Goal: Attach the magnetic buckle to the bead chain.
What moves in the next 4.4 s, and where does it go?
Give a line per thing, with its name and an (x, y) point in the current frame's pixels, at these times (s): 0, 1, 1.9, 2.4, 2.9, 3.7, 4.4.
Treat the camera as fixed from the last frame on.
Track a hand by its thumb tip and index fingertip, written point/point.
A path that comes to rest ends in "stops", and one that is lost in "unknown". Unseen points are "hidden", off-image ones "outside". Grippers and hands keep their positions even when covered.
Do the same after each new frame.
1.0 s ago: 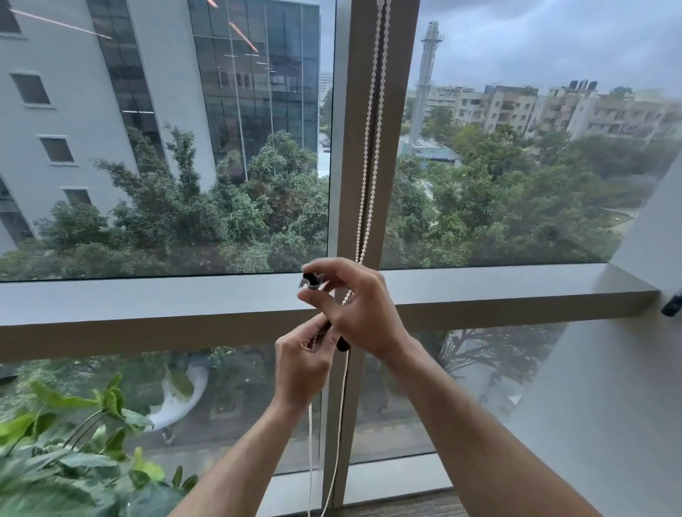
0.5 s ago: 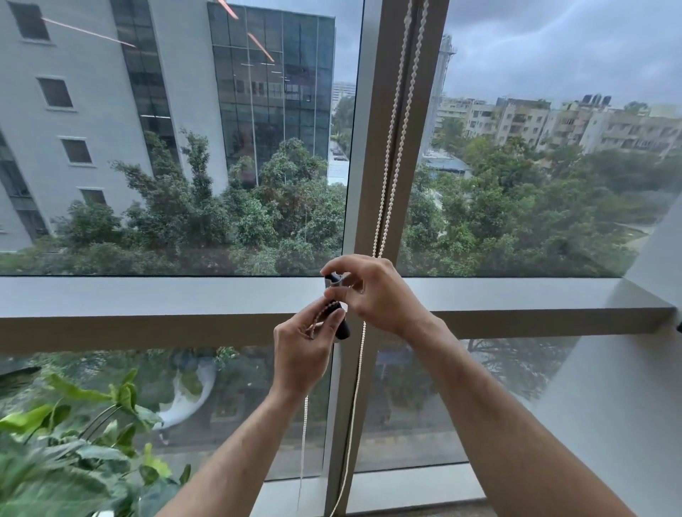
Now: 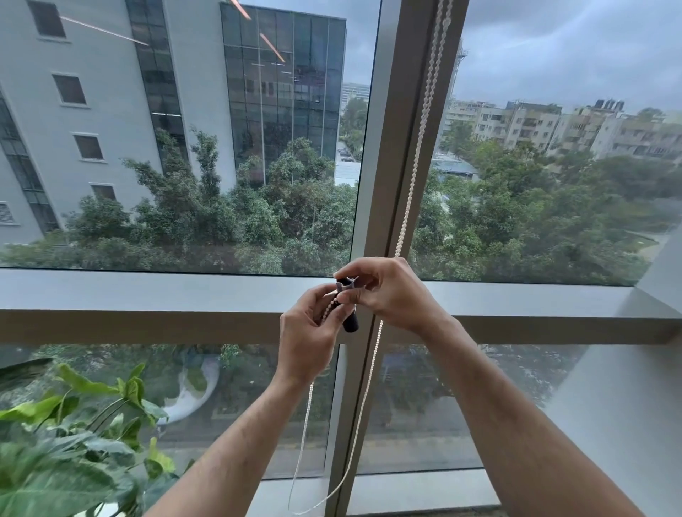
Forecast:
black and silver magnetic buckle: (347, 303) (351, 308) (351, 296) (354, 299) (358, 284) (358, 287) (360, 289)
white bead chain: (399, 247) (390, 251) (386, 241) (395, 242) (400, 244) (382, 234) (395, 231)
left hand: (352, 303)/(348, 286) (357, 299)/(347, 275) (356, 287)/(352, 274) (359, 291)/(352, 280) (357, 283)/(367, 295) (355, 283)/(360, 303) (356, 283)/(366, 302)
right hand: (339, 296)/(337, 277) (356, 289)/(340, 277) (354, 322)/(346, 268) (357, 323)/(349, 269) (349, 316)/(355, 257) (362, 259)/(360, 261) (365, 260)/(362, 263)

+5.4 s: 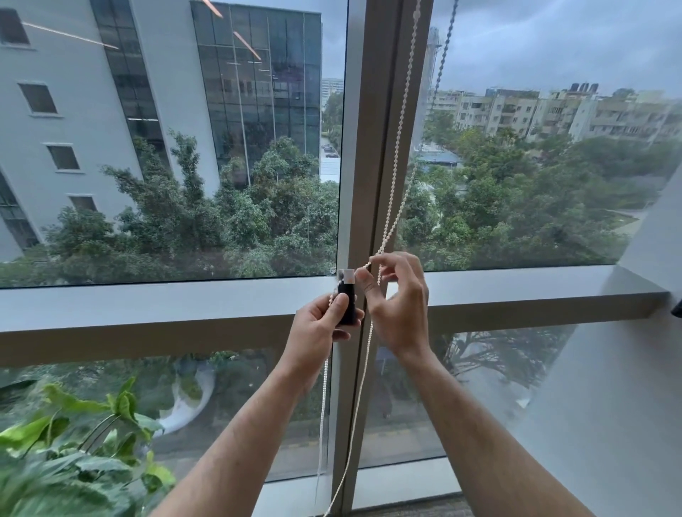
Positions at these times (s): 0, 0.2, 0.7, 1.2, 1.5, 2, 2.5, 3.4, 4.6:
black and silver magnetic buckle: (346, 297) (354, 311) (353, 340) (348, 391) (346, 428) (344, 489) outside outside (346, 512)
white bead chain: (380, 250) (359, 268) (358, 296) (345, 314) (347, 341) (346, 387) (346, 423) (351, 460) (358, 392)
left hand: (342, 298)/(357, 305) (354, 310)/(363, 312) (340, 335)/(348, 337) (350, 340)/(351, 345) (349, 385)/(350, 384) (347, 443)/(348, 438) (348, 464)/(351, 460) (352, 496)/(353, 493) (353, 436)/(354, 431)
right hand: (359, 271)/(369, 263) (344, 298)/(348, 297) (341, 343)/(348, 328) (333, 399)/(338, 380) (332, 441)/(336, 420) (333, 503)/(338, 482) outside outside (350, 436)/(349, 432)

